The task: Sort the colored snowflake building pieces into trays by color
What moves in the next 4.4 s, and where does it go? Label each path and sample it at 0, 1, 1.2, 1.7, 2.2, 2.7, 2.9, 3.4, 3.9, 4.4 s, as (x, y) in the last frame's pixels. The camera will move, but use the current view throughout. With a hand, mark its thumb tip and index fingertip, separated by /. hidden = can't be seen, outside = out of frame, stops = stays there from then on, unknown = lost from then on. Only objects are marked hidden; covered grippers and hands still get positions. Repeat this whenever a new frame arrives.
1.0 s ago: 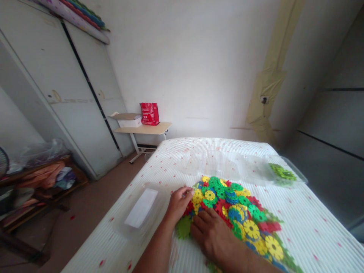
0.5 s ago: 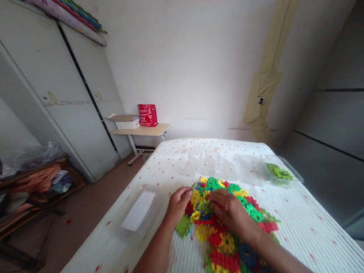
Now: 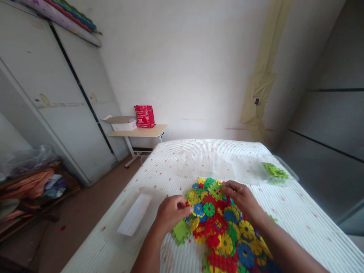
lime green solid square piece: (181, 231) (190, 208) (194, 205) (193, 204) (195, 203) hidden hidden hidden hidden hidden
lime green snowflake piece: hidden (216, 187) (209, 194) (198, 202) (199, 203) (199, 202) (199, 202) (198, 203) (201, 198) (203, 198)
left hand: (190, 210)/(184, 212) (188, 201)/(185, 199) (190, 200)/(188, 198) (190, 203)/(192, 193) (192, 206)/(189, 201) (192, 198)/(191, 198) (193, 198)/(190, 198) (196, 203)/(192, 201) (198, 200)/(194, 201) (202, 203)/(198, 202)
right hand: (223, 187)/(222, 192) (222, 188)/(222, 191) (217, 196)/(216, 196) (211, 208)/(204, 205) (211, 207)/(208, 206) (212, 206)/(206, 206) (210, 208)/(205, 209) (207, 208)/(203, 210) (202, 214)/(205, 197) (206, 211)/(207, 198)

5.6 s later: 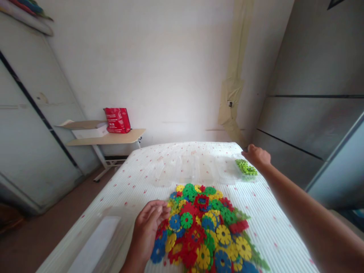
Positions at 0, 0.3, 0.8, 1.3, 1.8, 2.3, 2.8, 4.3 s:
pile of multicolored snowflake pieces: (204, 229) (204, 229) (202, 235) (202, 235) (208, 238) (207, 238) (204, 239) (205, 241)
left hand: (163, 206)/(163, 205) (156, 208)/(156, 207) (161, 238)/(171, 209) (163, 219)/(170, 207) (171, 214)/(173, 203) (168, 212)/(171, 211) (163, 208)/(166, 209) (188, 226)/(190, 224)
right hand: (243, 153)/(249, 152) (239, 167)/(242, 166) (210, 223)/(211, 226) (183, 247)/(189, 254) (224, 221)/(218, 215) outside (185, 231)/(187, 229) (240, 207)/(237, 214)

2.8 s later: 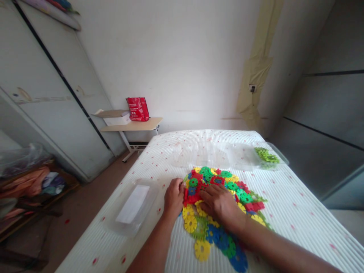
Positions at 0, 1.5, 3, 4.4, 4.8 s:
lime green square frame piece: hidden (208, 192) (214, 191) (219, 193) (219, 195)
lime green snowflake piece: hidden (252, 195) (233, 196) hidden hidden
pile of multicolored snowflake pieces: (219, 211) (233, 180) stops
left hand: (183, 183)/(185, 184) (205, 199)/(206, 198) (208, 201)/(211, 180) stops
right hand: (202, 202)/(204, 201) (257, 188)/(253, 195) (242, 205)/(232, 188) (225, 205)/(217, 189) (225, 206)/(217, 189)

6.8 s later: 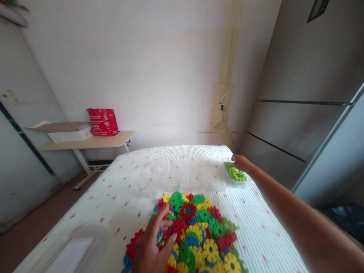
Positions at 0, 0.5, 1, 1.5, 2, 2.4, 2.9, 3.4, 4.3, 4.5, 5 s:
lime green toothed triangle piece: (230, 226) (230, 226) (228, 226) (240, 219) (213, 233) (191, 263) (171, 225) (171, 226) (172, 225) (169, 223) (170, 222)
lime green toothed piece: (242, 265) (242, 265) (242, 265) (242, 265) (242, 265) (242, 265) (242, 265) outside (191, 217) (176, 221) (179, 218)
left hand: (169, 232)/(166, 208) (170, 231)/(167, 209) (164, 228)/(165, 213) (163, 227)/(164, 214) (186, 240)/(190, 235) (190, 253)/(189, 242) (170, 230)/(170, 209) (171, 228)/(166, 207) (173, 225)/(170, 218) (170, 226)/(170, 214) (166, 228)/(167, 208)
right hand: (230, 164)/(232, 162) (235, 174)/(230, 174) (238, 235)/(226, 222) (248, 229)/(238, 211) (219, 240)/(220, 239) (196, 250)/(188, 250) (258, 265)/(251, 259) (250, 271)/(228, 247) (199, 218)/(198, 221) (182, 224)/(177, 228) (184, 221)/(175, 214)

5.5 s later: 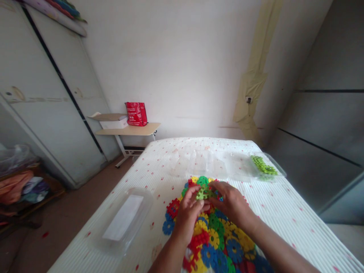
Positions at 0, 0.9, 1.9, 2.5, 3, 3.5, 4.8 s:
lime green toothed triangle piece: (203, 194) (209, 199) (273, 159) hidden hidden hidden hidden
lime green toothed piece: (210, 194) (212, 195) (275, 160) hidden hidden hidden hidden
pile of multicolored snowflake pieces: (212, 227) (212, 227) (212, 227) (212, 227) (212, 227) (213, 222) (212, 220)
left hand: (204, 199)/(201, 188) (209, 202)/(205, 192) (207, 201)/(196, 184) (207, 202)/(197, 184) (175, 191)/(176, 187) (178, 202)/(183, 190) (183, 202)/(189, 189)
right hand: (213, 196)/(207, 188) (217, 201)/(214, 198) (274, 158)/(276, 159) (272, 154)/(276, 156) (237, 185)/(235, 186) (204, 224)/(196, 211) (197, 221)/(195, 202)

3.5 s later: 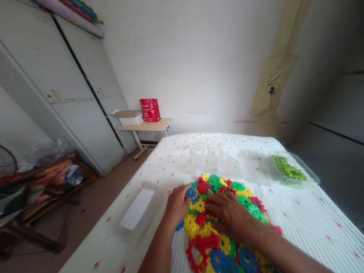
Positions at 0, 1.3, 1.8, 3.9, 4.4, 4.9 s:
left hand: (187, 199)/(193, 187) (193, 200)/(198, 187) (185, 190)/(190, 187) (226, 240)/(231, 214) (226, 228)/(227, 219) (247, 258)/(244, 239)
right hand: (214, 226)/(205, 211) (206, 222)/(204, 201) (230, 211)/(223, 202) (246, 226)/(234, 219) (269, 216)/(260, 218) (270, 221)/(266, 226)

